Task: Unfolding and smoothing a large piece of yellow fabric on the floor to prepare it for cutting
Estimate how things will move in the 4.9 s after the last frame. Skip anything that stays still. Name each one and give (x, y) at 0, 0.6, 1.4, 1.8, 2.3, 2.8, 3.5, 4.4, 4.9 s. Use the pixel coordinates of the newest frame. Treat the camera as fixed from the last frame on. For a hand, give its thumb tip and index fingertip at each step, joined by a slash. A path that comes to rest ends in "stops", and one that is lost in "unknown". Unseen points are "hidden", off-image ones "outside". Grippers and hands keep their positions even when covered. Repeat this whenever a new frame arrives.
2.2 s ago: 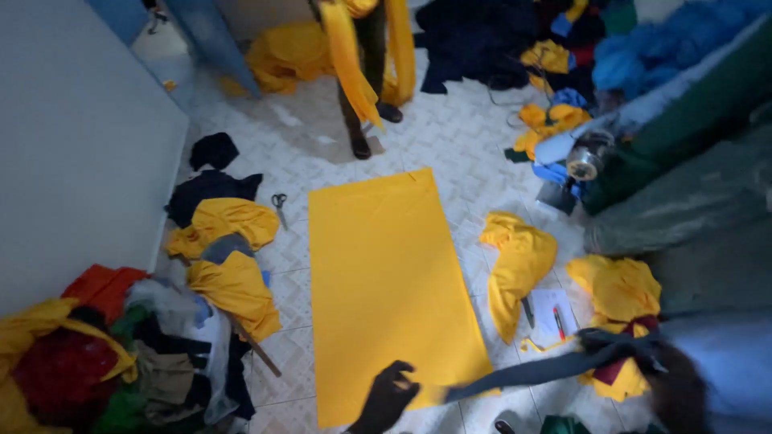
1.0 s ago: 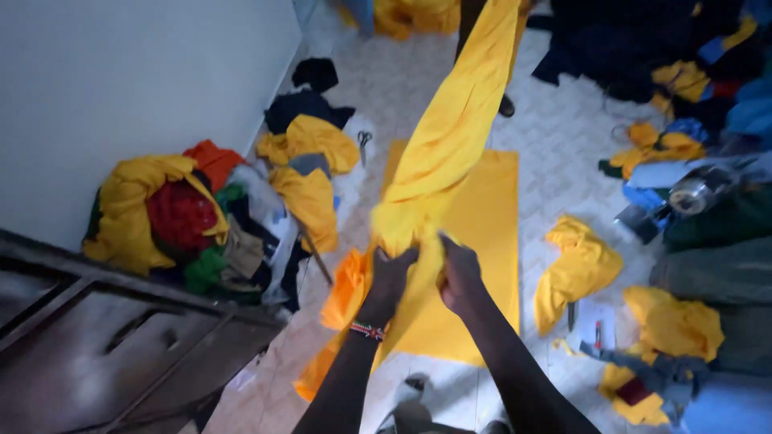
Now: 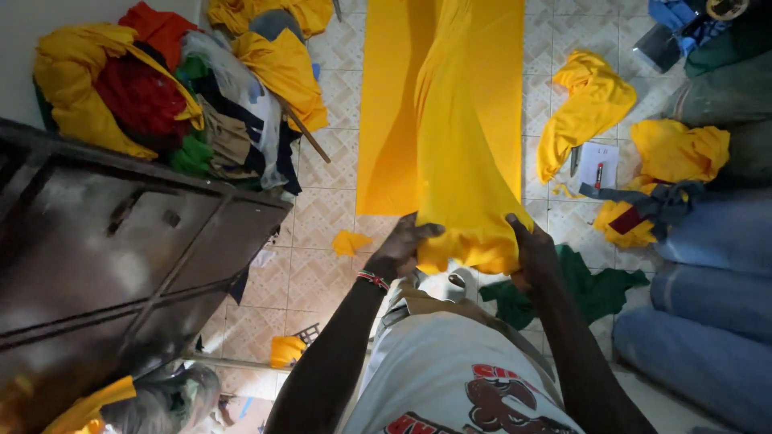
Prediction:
large yellow fabric sheet: (464, 139) (507, 167) (507, 184) (514, 190) (519, 184) (512, 182) (502, 173) (519, 158) (487, 129)
left hand: (453, 228)/(450, 215) (516, 309)/(496, 294) (511, 306)/(517, 293) (463, 298)/(462, 281) (491, 280)/(477, 268) (411, 286)/(413, 269) (507, 271)/(489, 271) (427, 252)/(429, 255) (304, 225)/(302, 228)
right hand: (503, 208)/(502, 217) (533, 251)/(531, 246) (533, 256)/(526, 255) (605, 264)/(588, 267) (639, 263)/(628, 261) (647, 299)/(662, 251) (568, 285)/(545, 275) (653, 232)/(647, 222) (660, 236)/(669, 232)

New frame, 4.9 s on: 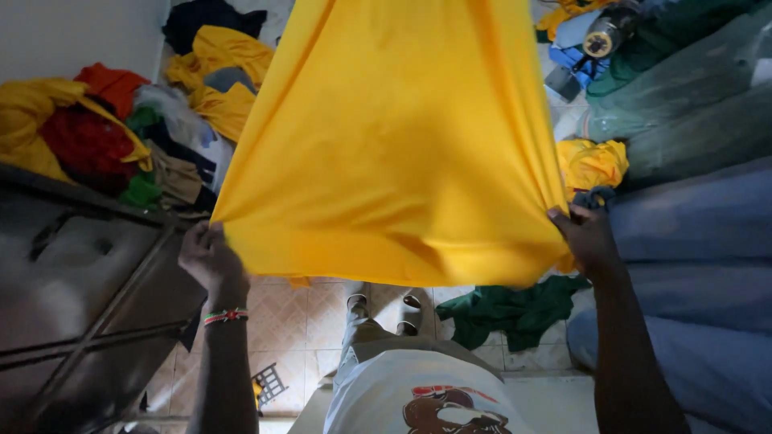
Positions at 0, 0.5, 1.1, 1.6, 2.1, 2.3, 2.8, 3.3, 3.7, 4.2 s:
large yellow fabric sheet: (396, 139) (433, 144) (437, 108) (412, 96) (368, 79) (372, 75) (390, 64) (411, 66) (379, 73) (342, 72)
left hand: (220, 223)/(219, 226) (365, 219)/(361, 219) (435, 182)/(427, 191) (418, 173)/(410, 183) (391, 171)/(382, 187) (376, 179)/(369, 191) (263, 163)/(267, 153) (253, 188)/(258, 189) (249, 182)/(252, 185) (365, 160)/(363, 168)
right hand: (539, 208)/(550, 206) (490, 224)/(498, 224) (437, 215)/(438, 225) (407, 206)/(421, 213) (396, 173)/(393, 196) (393, 180)/(393, 202) (494, 159)/(492, 167) (493, 144)/(495, 157) (488, 179)/(486, 194) (377, 177)/(377, 176)

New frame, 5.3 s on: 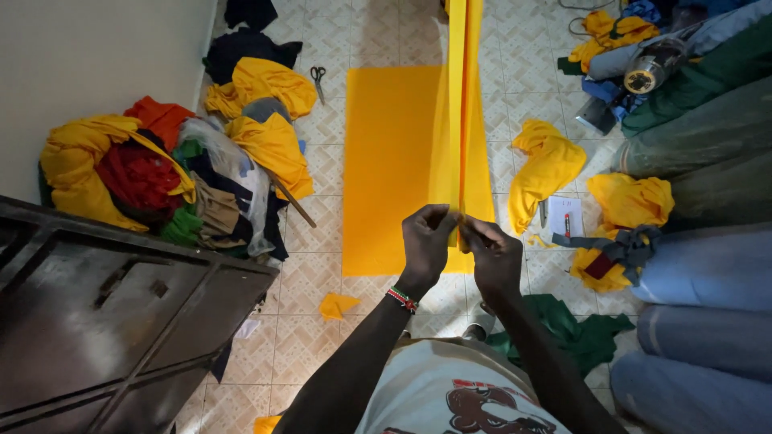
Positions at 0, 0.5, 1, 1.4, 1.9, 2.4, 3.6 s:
large yellow fabric sheet: (456, 127) (452, 126) (441, 127) (440, 125) (442, 123) (449, 122) (453, 99)
left hand: (459, 210)/(457, 212) (453, 217)/(455, 220) (446, 222)/(450, 221) (444, 223)/(447, 218) (444, 223)/(450, 217) (451, 207)/(455, 214) (455, 181)/(451, 183)
right hand: (465, 229)/(463, 218) (464, 235)/(461, 223) (457, 236)/(456, 226) (451, 235)/(452, 226) (453, 235)/(452, 227) (465, 229)/(460, 221) (471, 173)/(454, 169)

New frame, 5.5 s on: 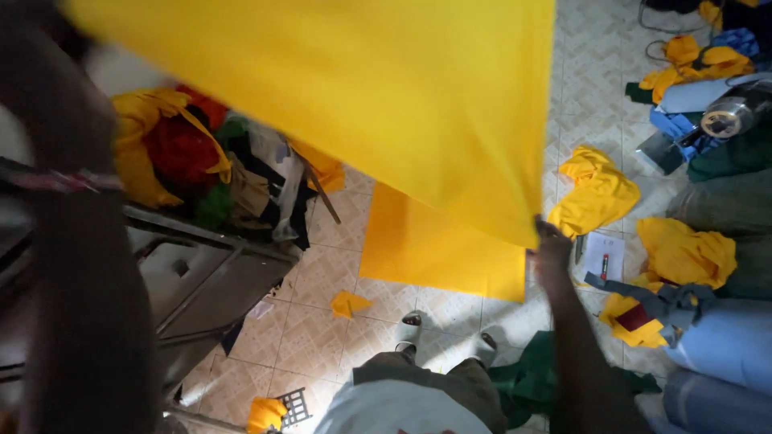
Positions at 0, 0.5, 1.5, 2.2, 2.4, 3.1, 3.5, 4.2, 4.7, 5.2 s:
large yellow fabric sheet: (386, 84) (470, 148) (445, 229) (448, 237) (450, 240) (447, 247) (449, 247) (447, 234) (442, 218) (451, 241)
left hand: (285, 354)/(296, 355) (310, 199)/(311, 202) (363, 247)/(361, 249) (362, 260)/(359, 261) (362, 264)/(360, 265) (360, 272)/(359, 274) (361, 274)/(359, 275) (373, 263)/(367, 260) (421, 266)/(417, 247) (375, 269)/(361, 263)
right hand: (528, 246)/(535, 212) (605, 218)/(603, 236) (527, 261)/(533, 268) (522, 280)/(531, 282) (522, 283)/(529, 285) (521, 291)/(529, 296) (523, 293)/(530, 299) (520, 292)/(527, 296) (502, 261)/(516, 250) (508, 268)/(518, 259)

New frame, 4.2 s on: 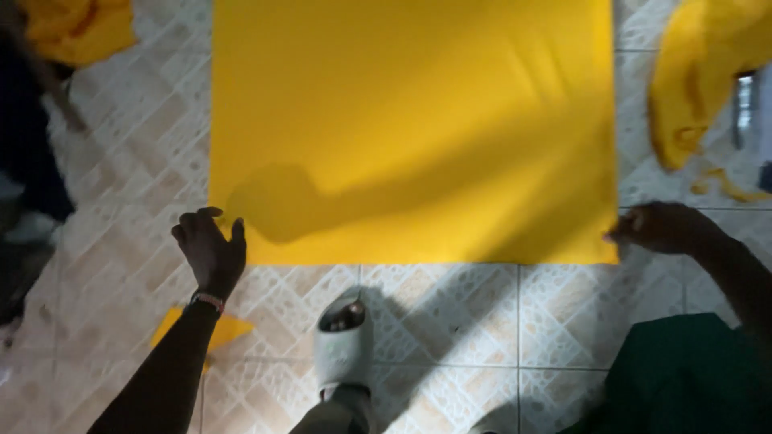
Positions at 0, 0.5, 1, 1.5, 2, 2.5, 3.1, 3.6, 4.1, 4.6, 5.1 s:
large yellow fabric sheet: (413, 130) (395, 81) (424, 140) (424, 143) (428, 149) (429, 148) (421, 155) (430, 154) (430, 154) (428, 152) (407, 93)
left hand: (237, 222)/(220, 215) (358, 210)/(339, 161) (245, 234)/(206, 225) (222, 242)/(210, 250) (214, 245)/(215, 252) (204, 253)/(213, 261) (220, 242)/(217, 252) (219, 243)/(220, 258) (219, 244)/(221, 258) (286, 208)/(260, 193) (382, 200)/(356, 155)
right hand: (602, 232)/(614, 235) (560, 162)/(598, 125) (568, 180)/(595, 151) (571, 190)/(568, 190) (606, 213)/(609, 227) (611, 216)/(618, 213) (609, 228)/(621, 235) (613, 230)/(624, 232) (614, 231)/(624, 232) (614, 188)/(630, 203) (564, 177)/(604, 144)

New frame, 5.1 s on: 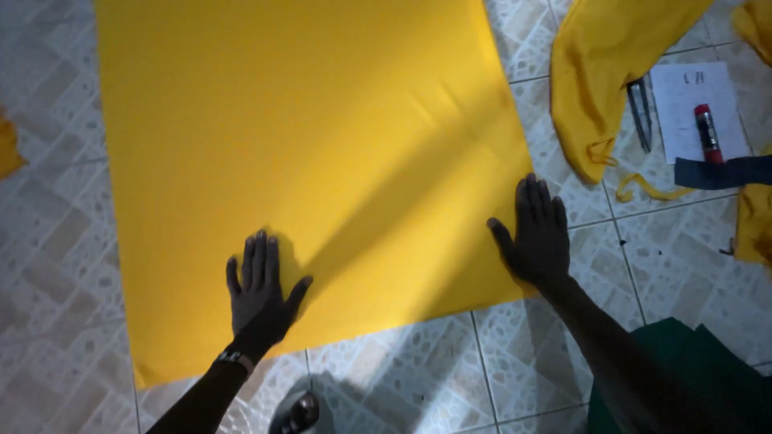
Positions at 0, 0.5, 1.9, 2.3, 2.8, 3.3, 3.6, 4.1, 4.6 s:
large yellow fabric sheet: (316, 166) (314, 135) (331, 82) (320, 68) (311, 56) (317, 71) (332, 83) (313, 114) (329, 133)
left hand: (311, 280)/(274, 240) (419, 230)/(420, 173) (541, 136)/(524, 83) (533, 144)/(522, 92) (536, 141)/(512, 109) (527, 144)/(520, 93) (536, 149)/(523, 95) (524, 183)/(520, 141) (536, 252)/(538, 234)
right hand: (488, 221)/(518, 182) (492, 219)/(523, 178) (503, 201)/(532, 163) (519, 120)/(534, 97) (449, 45)/(467, 7) (506, 172)/(526, 134) (513, 183)/(535, 148) (517, 193)/(533, 157) (538, 223)/(560, 200)

